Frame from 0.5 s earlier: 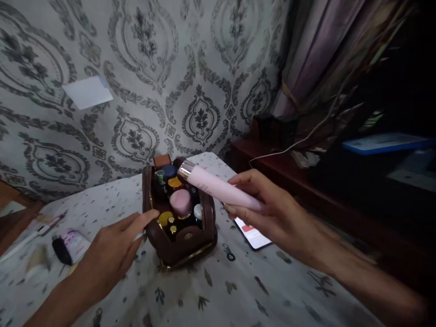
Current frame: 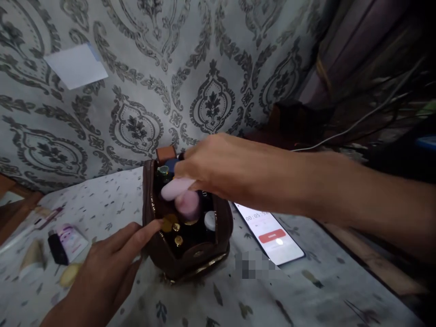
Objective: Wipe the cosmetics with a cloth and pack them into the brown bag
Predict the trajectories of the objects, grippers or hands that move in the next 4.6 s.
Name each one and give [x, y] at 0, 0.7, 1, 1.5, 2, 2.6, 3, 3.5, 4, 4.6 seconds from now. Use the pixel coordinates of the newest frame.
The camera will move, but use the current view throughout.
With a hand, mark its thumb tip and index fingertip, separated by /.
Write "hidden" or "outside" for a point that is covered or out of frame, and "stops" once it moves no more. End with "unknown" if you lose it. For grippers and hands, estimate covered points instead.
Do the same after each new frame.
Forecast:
pink tube with silver cap: [178, 187] [168, 193] [168, 190] [170, 190] [165, 190] stops
small white cloth: hidden hidden hidden hidden [126, 257] [122, 299] [114, 298] [106, 297] [94, 305] [76, 316]
left hand: [136, 248]/[161, 223] [133, 247]/[164, 221] [134, 247]/[164, 221] [133, 247]/[163, 221] [133, 249]/[141, 213] [129, 296]/[138, 284] [128, 317]/[138, 287] [88, 309]/[111, 284] [78, 273]/[83, 262] [75, 323]/[81, 325]
right hand: [197, 194]/[207, 192] [175, 182]/[168, 191] [171, 204]/[159, 188] [170, 198]/[165, 193] [179, 172]/[173, 174] [221, 294]/[185, 279] [202, 296]/[178, 269] outside outside outside

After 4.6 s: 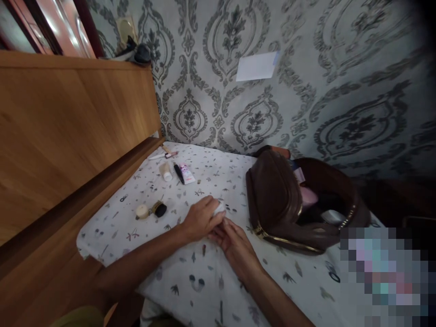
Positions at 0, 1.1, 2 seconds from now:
small jar with black lid: [159, 209] [163, 211] [219, 224]
small white cloth: [219, 209] hidden [215, 220]
left hand: [223, 211]/[218, 215] [159, 215]/[164, 210] [222, 220]/[225, 207]
right hand: [223, 219]/[215, 218] [186, 215]/[182, 205] [214, 235]/[218, 217]

